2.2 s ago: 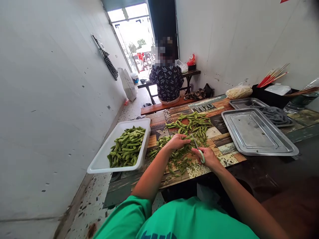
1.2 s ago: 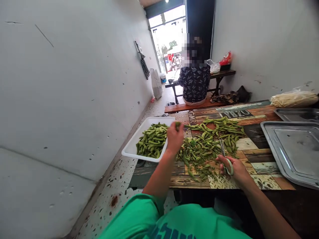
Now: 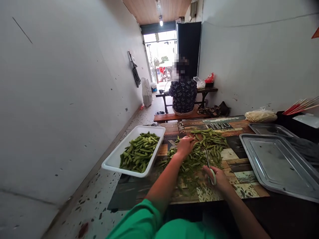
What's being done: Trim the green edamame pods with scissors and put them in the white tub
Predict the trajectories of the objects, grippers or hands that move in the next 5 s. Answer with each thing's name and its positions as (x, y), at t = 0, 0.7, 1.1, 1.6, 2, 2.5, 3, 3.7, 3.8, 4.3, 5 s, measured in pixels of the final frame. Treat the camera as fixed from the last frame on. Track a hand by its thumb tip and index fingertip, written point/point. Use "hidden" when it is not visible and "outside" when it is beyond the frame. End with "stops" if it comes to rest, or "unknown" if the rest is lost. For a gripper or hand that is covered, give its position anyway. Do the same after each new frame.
green edamame pod: (192, 138) (203, 152) (201, 148) (201, 147) (200, 147) (203, 151) hidden hidden hidden hidden hidden
green edamame pod: hidden hidden hidden hidden hidden hidden hidden (204, 152) (204, 152) (202, 155) (196, 146)
left hand: (194, 141)/(195, 140) (206, 155)/(205, 158) (204, 150)/(202, 150) (204, 146)/(198, 147) (203, 146)/(198, 149) (204, 148)/(198, 150) (186, 138)/(186, 138) (205, 154)/(203, 155) (204, 155)/(203, 157) (204, 157)/(201, 159) (201, 148)/(194, 150)

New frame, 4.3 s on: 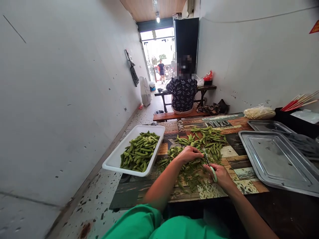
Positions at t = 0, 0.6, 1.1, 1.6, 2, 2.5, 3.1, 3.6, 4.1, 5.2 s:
scissors with pale green handles: (210, 167) (211, 165) (209, 165) (209, 167) (216, 166) stops
green edamame pod: (202, 153) (196, 145) (201, 152) (201, 155) (194, 142) hidden hidden hidden hidden hidden
left hand: (205, 156)/(202, 158) (202, 147)/(195, 149) (206, 150)/(198, 151) (207, 151)/(199, 152) (195, 143)/(193, 142) (139, 136)/(141, 131) (141, 154)/(142, 152) (145, 161)/(144, 160) (151, 151)/(150, 144) (158, 145)/(159, 145)
right hand: (202, 167)/(207, 172) (203, 164)/(204, 167) (201, 164)/(203, 168) (202, 163)/(205, 172) (209, 165)/(210, 167) stops

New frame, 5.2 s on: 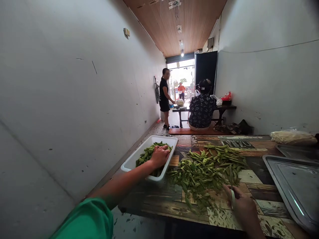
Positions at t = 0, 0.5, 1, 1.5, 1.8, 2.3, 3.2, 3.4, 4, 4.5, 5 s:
scissors with pale green handles: (232, 190) (232, 189) (231, 189) (232, 190) (231, 190) (232, 188) (232, 189) (233, 189) (233, 188) (234, 187) (225, 187)
green edamame pod: hidden hidden hidden hidden hidden (218, 168) (221, 176) (216, 170) (221, 174) (217, 171) (215, 168)
left hand: (170, 153)/(171, 154) (167, 150)/(166, 148) (194, 161)/(198, 154) (210, 162)/(208, 159) (215, 165)/(216, 160) (222, 167)/(219, 169) (223, 178)/(219, 176) (221, 168)/(217, 170) (222, 170)/(216, 167) (219, 167)/(213, 165) (214, 171)/(216, 167)
right hand: (223, 189)/(224, 189) (224, 186)/(224, 190) (224, 187)/(223, 190) (225, 186)/(224, 191) (223, 186)/(223, 190) (221, 182)/(226, 192) (221, 185)/(228, 197) (222, 183)/(226, 192) (223, 179)/(223, 186) (223, 180)/(227, 189) (214, 184)/(222, 195)

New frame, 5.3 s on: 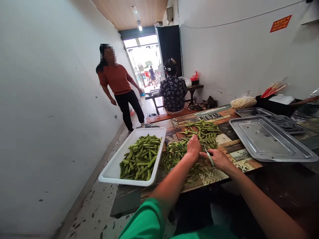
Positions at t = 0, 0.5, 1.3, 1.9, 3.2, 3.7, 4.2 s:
scissors with pale green handles: (207, 153) (211, 148) (212, 151) (213, 151) (211, 153) (212, 151) (213, 155)
green edamame pod: (198, 141) (203, 138) (198, 139) (164, 127) hidden hidden hidden
green edamame pod: hidden hidden hidden hidden (200, 141) (194, 138) (200, 143)
left hand: (195, 141)/(197, 139) (206, 141)/(202, 136) (202, 134)/(198, 136) (169, 126)/(166, 125) (201, 143)/(199, 142) (199, 138)/(192, 137) (202, 140)/(201, 141)
right hand: (199, 152)/(207, 159) (204, 150)/(209, 157) (203, 148)/(205, 153) (205, 148)/(207, 155) (203, 152)/(206, 157) (204, 149)/(207, 155) (204, 153)/(207, 158)

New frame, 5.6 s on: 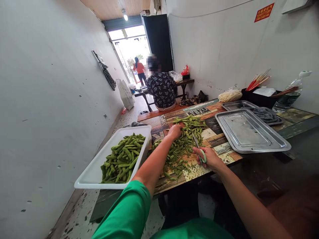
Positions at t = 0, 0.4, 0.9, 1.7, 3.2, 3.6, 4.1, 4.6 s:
scissors with pale green handles: (199, 149) (200, 149) (198, 154) stops
green edamame pod: hidden (192, 137) (192, 145) (186, 142) hidden hidden hidden hidden
green edamame pod: hidden hidden hidden hidden (178, 133) (187, 142) (184, 139) (190, 146)
left hand: (182, 132)/(183, 131) (193, 138)/(191, 138) (194, 144)/(191, 146) (188, 135)/(183, 140) (179, 135)/(179, 136) (188, 142)/(186, 142) (185, 136)/(181, 137) (189, 144)/(183, 144)
right hand: (193, 147)/(195, 153) (191, 147)/(195, 152) (189, 151)/(193, 157) (190, 150)/(193, 158) (191, 154)/(195, 159) (186, 154)/(193, 159) (190, 151)/(192, 157) (190, 152)/(193, 159)

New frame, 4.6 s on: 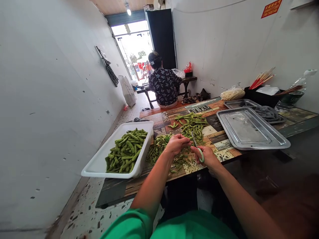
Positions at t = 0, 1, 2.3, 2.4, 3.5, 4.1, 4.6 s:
green edamame pod: hidden hidden hidden hidden hidden (180, 135) (186, 139)
left hand: (190, 140)/(184, 139) (192, 136)/(191, 134) (192, 135)/(185, 137) (192, 136)/(185, 138) (184, 137)/(184, 135) (181, 136)/(179, 139) (187, 141)/(187, 140)

